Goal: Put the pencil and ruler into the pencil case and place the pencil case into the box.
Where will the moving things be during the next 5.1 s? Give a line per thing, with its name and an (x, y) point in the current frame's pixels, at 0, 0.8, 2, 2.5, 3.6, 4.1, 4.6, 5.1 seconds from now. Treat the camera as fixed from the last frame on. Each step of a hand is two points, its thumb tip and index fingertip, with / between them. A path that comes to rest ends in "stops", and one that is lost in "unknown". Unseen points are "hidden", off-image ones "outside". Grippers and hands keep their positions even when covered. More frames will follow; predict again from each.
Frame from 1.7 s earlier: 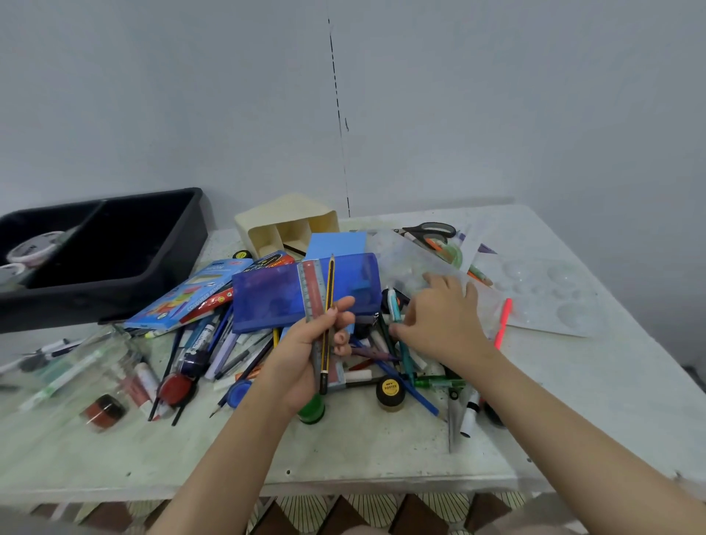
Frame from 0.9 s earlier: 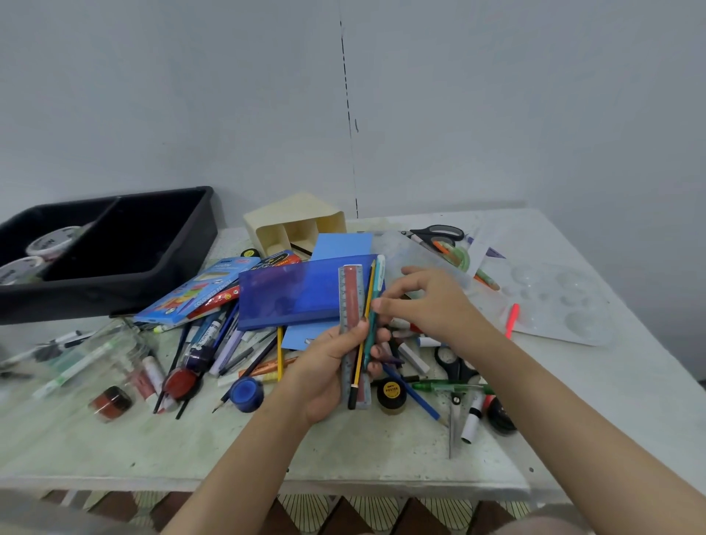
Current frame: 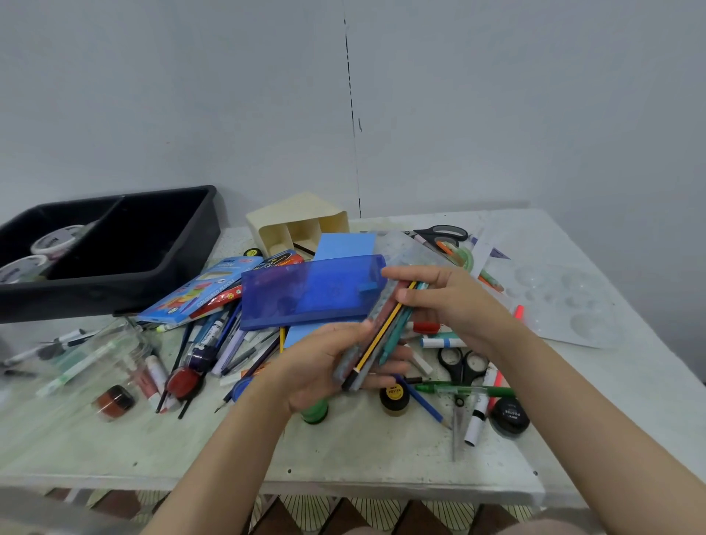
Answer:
blue translucent pencil case: (312, 290) (319, 290) (368, 261) (364, 267) (296, 271) (294, 281) stops
grey-red ruler and striped pencil bunch: (375, 331) (387, 324) (385, 268) (364, 274) (295, 270) hidden hidden hidden
teal pen: (399, 328) (408, 328) (389, 283) (368, 273) hidden hidden hidden hidden
purple pen: (375, 357) (375, 357) (375, 357) (375, 357) (349, 349) (410, 276) (310, 308) (305, 328)
small black sharpener: hidden hidden hidden hidden hidden (364, 332) (364, 332) (374, 311)
left hand: (374, 322)/(403, 335) (275, 317)/(285, 314) (344, 300)/(341, 244) (341, 303)/(344, 247) (262, 292)/(274, 283) (307, 291)/(320, 284) (324, 284)/(342, 276) (312, 299)/(337, 289)
right hand: (395, 297)/(379, 273) (414, 298)/(405, 275) (412, 251)/(406, 233) (385, 257)/(380, 234) (372, 360)/(377, 352) (421, 263)/(421, 261) (385, 324)/(365, 304) (374, 310)/(382, 311)

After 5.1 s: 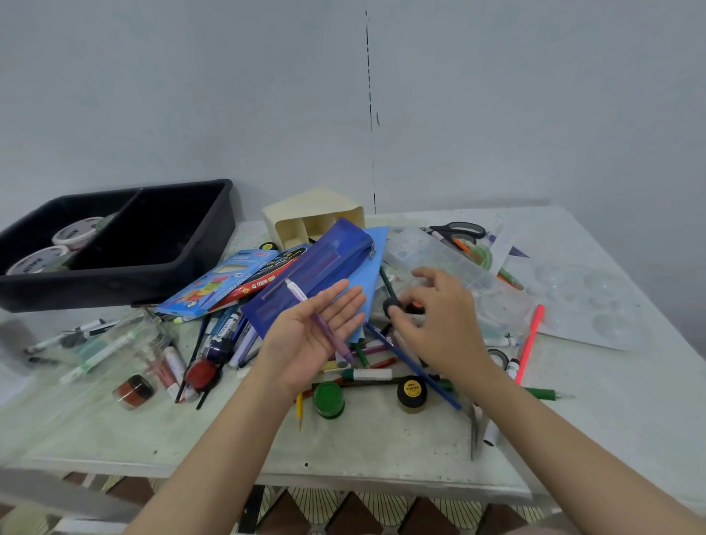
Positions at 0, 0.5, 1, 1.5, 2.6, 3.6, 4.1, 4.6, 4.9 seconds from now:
blue translucent pencil case: (309, 275) (309, 275) (309, 275) (309, 275) (309, 275) (309, 275) (309, 275) (309, 275) (319, 253)
purple pen: (323, 323) (377, 314) (405, 306) (421, 297) (420, 296) (407, 335) (395, 338) (370, 275) (361, 285)
small black sharpener: (393, 308) (392, 307) (414, 302) hidden hidden hidden hidden hidden hidden
white flat ruler strip: (501, 247) (505, 243) (507, 240) (442, 271) (445, 285) (409, 288) (402, 296) (390, 293) (375, 290)
green translucent protractor: (480, 256) (480, 256) (480, 256) hidden (437, 278) (402, 290) (395, 291) (389, 275) (383, 276)
left hand: (331, 294)/(356, 285) (398, 282)/(413, 279) (416, 277)/(438, 275) (422, 254)/(445, 256) (420, 243)/(455, 251) (392, 255)/(418, 247) (350, 257)/(412, 265) (347, 242)/(391, 253) (319, 275)/(326, 268)
right hand: (392, 306)/(400, 308) (468, 246)/(468, 234) (519, 245)/(516, 219) (437, 275)/(443, 261) (445, 245)/(446, 237) (392, 304)/(393, 260) (381, 308)/(372, 268) (370, 292)/(371, 254) (357, 287)/(363, 252)

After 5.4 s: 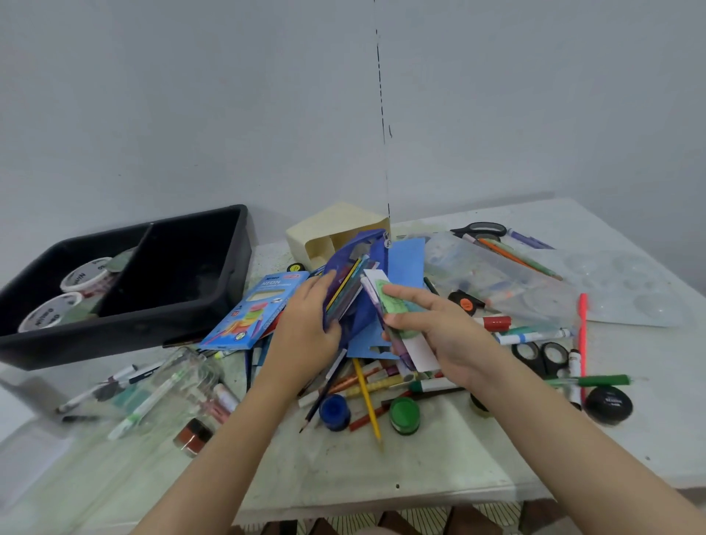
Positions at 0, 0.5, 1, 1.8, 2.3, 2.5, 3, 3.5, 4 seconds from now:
blue translucent pencil case: (351, 281) (356, 283) (361, 283) (353, 303) stops
white flat ruler strip: (400, 320) (355, 299) (359, 294) (368, 316) stops
green translucent protractor: (396, 306) (358, 283) hidden hidden hidden hidden hidden hidden hidden
pale green pen: (525, 259) (525, 259) (525, 259) (498, 244) (478, 232) (455, 271) (441, 285) (467, 283) (434, 304)
small pink pencil lead case: hidden hidden hidden (483, 243) (483, 243) (483, 243) (490, 251) (481, 272) (450, 298)
green mechanical pencil: (587, 381) (587, 381) (587, 381) (587, 381) (587, 381) (587, 381) (587, 381) (587, 381) (557, 377)
left hand: (331, 314)/(335, 271) (359, 336)/(347, 269) (361, 327)/(358, 298) (435, 295)/(438, 290) (478, 234)/(475, 234) (453, 240)/(478, 235) (446, 258)/(463, 256) (470, 249)/(488, 249) (441, 269)/(453, 262)
right hand: (383, 320)/(379, 289) (364, 289)/(379, 246) (367, 296)/(376, 269) (548, 264)/(546, 268) (507, 249)/(516, 245) (504, 244)/(507, 251) (507, 252)/(527, 272) (504, 260)/(504, 269) (552, 368)/(553, 359)

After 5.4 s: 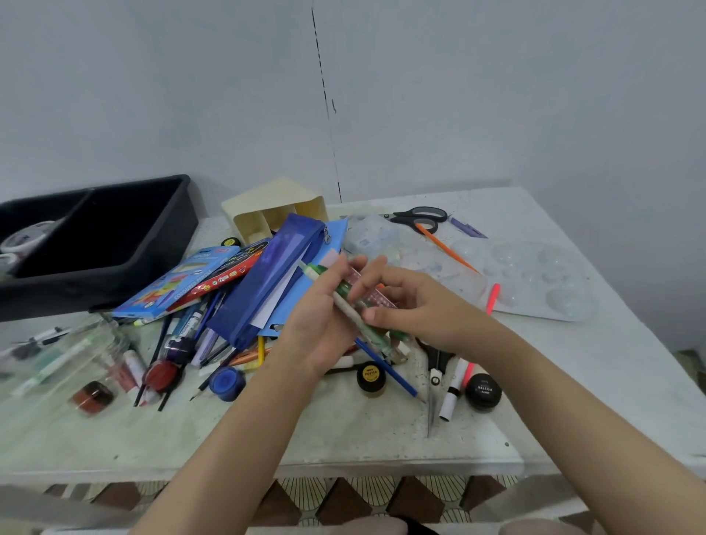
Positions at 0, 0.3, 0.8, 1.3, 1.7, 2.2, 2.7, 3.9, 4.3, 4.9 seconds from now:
blue translucent pencil case: (266, 279) (266, 279) (266, 279) (282, 257) (272, 264) (266, 267) (268, 277) (335, 271) (345, 276) (349, 293)
white flat ruler strip: (277, 297) (277, 297) (284, 281) (292, 266) (270, 283) (273, 303) (286, 268) hidden hidden hidden
pale green pen: (346, 309) (358, 312) (368, 289) (353, 292) (308, 271) (265, 273) (255, 281) hidden hidden hidden
small pink pencil lead case: (372, 293) (368, 284) (381, 265) (360, 262) (309, 242) hidden hidden hidden hidden hidden
green mechanical pencil: (353, 300) (366, 310) (379, 286) (364, 290) (319, 270) (275, 267) (255, 286) hidden hidden hidden
left hand: (346, 254)/(368, 266) (355, 250)/(385, 260) (321, 256)/(325, 249) (263, 297)/(278, 284) (237, 303)/(241, 250) (252, 295)/(245, 248) (217, 291)/(244, 250) (284, 279)/(303, 255) (322, 270)/(322, 235) (383, 226)/(370, 234)
right hand: (360, 314)/(351, 299) (359, 316)/(342, 306) (374, 304)/(358, 293) (357, 302)/(341, 292) (312, 277)/(293, 272) (285, 251)/(271, 229) (333, 236)/(297, 239) (371, 227)/(378, 195) (393, 218)/(391, 224) (378, 235)/(380, 226)

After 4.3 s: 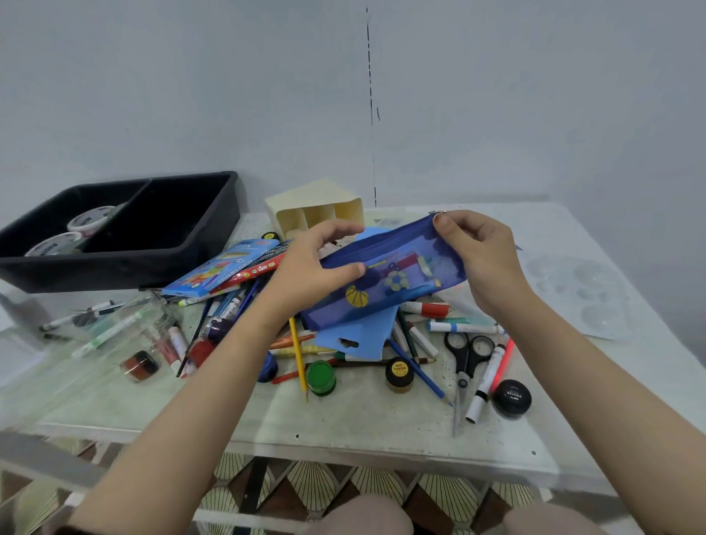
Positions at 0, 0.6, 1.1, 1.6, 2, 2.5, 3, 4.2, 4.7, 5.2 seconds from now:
blue translucent pencil case: (382, 272) (386, 288) (376, 291) (388, 282) (387, 269) (386, 265) (391, 268) (165, 221) (165, 200) (184, 225)
left hand: (362, 264)/(364, 230) (426, 225)/(413, 232) (400, 226)/(401, 232) (365, 246)/(352, 265) (311, 262)/(306, 282) (282, 259)/(281, 281) (327, 277)/(328, 250) (110, 175)/(109, 165) (115, 235)/(113, 207) (112, 244)/(117, 211)
right hand: (435, 219)/(433, 224) (419, 233)/(423, 225) (413, 231)/(414, 224) (433, 222)/(432, 220) (452, 205)/(448, 211) (458, 207)/(453, 212) (456, 208)/(450, 206) (165, 213)/(133, 174) (166, 178)/(154, 168) (191, 209)/(183, 204)

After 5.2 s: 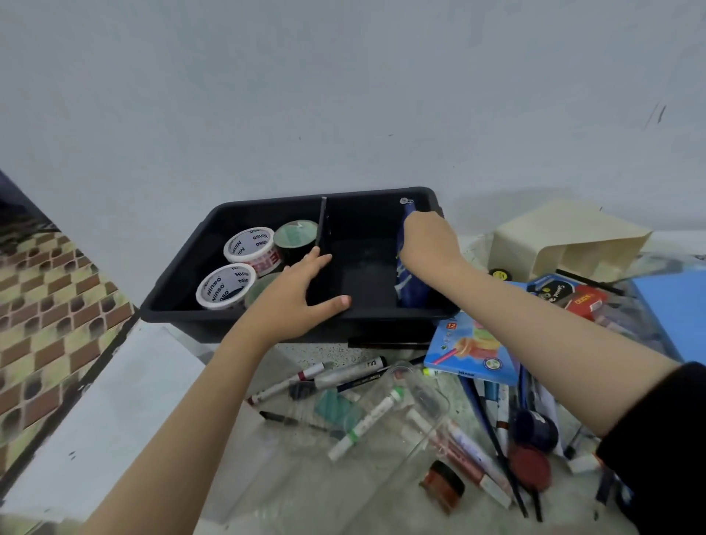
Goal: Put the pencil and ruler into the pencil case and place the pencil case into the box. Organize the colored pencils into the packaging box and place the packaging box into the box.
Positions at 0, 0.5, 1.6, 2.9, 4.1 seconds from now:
blue translucent pencil case: (408, 265) (409, 260) (419, 254) stops
light blue packaging box with hang tab: (678, 312) (678, 312) (678, 312) outside outside
left hand: (349, 297)/(332, 249) (346, 301)/(336, 247) (349, 298)/(344, 256) outside outside
right hand: (420, 244)/(413, 239) (426, 252)/(428, 254) (455, 257)/(453, 240) outside outside

